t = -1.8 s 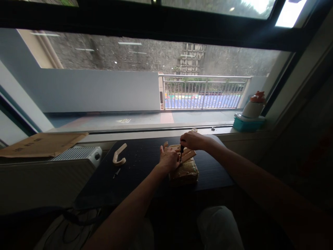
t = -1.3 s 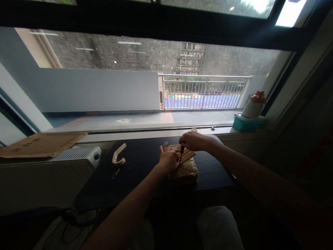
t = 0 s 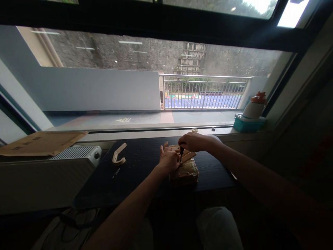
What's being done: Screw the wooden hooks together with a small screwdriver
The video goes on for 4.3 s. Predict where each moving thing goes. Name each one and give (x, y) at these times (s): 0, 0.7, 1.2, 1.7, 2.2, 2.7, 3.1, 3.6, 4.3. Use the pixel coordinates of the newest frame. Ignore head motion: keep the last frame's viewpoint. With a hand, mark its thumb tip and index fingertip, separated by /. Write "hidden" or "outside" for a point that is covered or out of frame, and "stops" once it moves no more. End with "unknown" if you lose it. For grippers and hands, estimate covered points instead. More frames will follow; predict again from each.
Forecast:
right hand: (183, 146)/(181, 148) (183, 146)/(179, 147) (182, 144)/(182, 146) (182, 145)/(182, 147) (184, 146)/(181, 147) (182, 146)/(184, 146) (186, 141)/(185, 142) (184, 145)/(182, 147) (182, 146)/(180, 149)

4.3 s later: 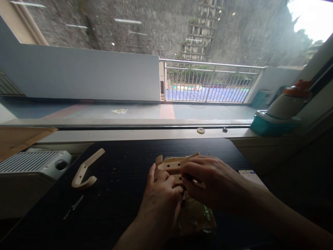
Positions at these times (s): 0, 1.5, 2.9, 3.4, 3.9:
block with wooden hooks attached: (188, 197) (188, 204) (187, 209) (187, 206) (187, 205)
left hand: (181, 197)/(187, 194) (175, 199)/(179, 200) (178, 203)/(182, 201) (177, 203)/(178, 205) (176, 202)/(180, 202)
right hand: (188, 180)/(184, 185) (186, 181)/(184, 179) (187, 178)/(186, 178) (187, 178)/(181, 169) (187, 172)/(189, 172)

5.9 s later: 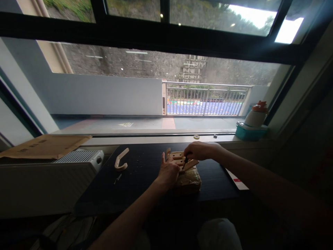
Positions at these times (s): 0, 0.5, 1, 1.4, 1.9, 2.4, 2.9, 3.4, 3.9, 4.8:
right hand: (189, 157)/(185, 159) (185, 155)/(183, 155) (181, 152)/(182, 154) (186, 155)/(184, 157) (185, 154)/(186, 154) (184, 153)/(185, 154) (185, 156)/(184, 158) (184, 156)/(183, 156) (183, 153)/(184, 154) (182, 153)/(185, 154)

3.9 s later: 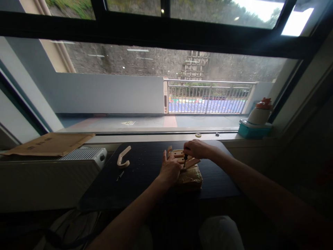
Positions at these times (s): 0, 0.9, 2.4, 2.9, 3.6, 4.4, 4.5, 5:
small black screwdriver: (186, 158) (185, 158) (184, 158) (185, 159) (184, 160) (191, 162) (188, 164) (170, 173)
block with wooden hooks attached: (187, 169) (187, 170) (187, 170) (187, 169) (187, 169) (184, 167) (182, 167) (159, 172)
left hand: (181, 167)/(182, 170) (181, 167)/(183, 170) (181, 167)/(182, 171) (182, 167)/(184, 170) (182, 167)/(185, 170) (180, 172)/(177, 167) (178, 169)/(174, 163) (160, 189)/(159, 178)
right hand: (184, 151)/(186, 152) (183, 151)/(187, 152) (181, 150)/(185, 151) (182, 153)/(186, 155) (184, 153)/(185, 156) (199, 164)/(196, 163) (194, 166)/(192, 165) (180, 180)/(178, 172)

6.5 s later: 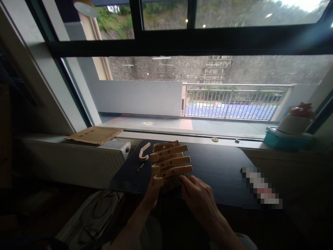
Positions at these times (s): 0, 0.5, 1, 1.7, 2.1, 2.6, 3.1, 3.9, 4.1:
small black screwdriver: (181, 180) (181, 171) (183, 174) (185, 175) (183, 171) (187, 174) (184, 174) (185, 172) (188, 173)
block with wooden hooks attached: (171, 166) (175, 159) (174, 159) stops
left hand: (167, 178)/(165, 170) (172, 172)/(166, 160) (173, 173)/(167, 161) stops
right hand: (185, 184)/(179, 178) (187, 177)/(183, 174) (186, 178)/(182, 174) (187, 178)/(184, 177) (190, 178)/(183, 175) (188, 177)/(186, 174) (188, 179)/(186, 180) (188, 176)/(185, 173) (189, 176)/(188, 174)

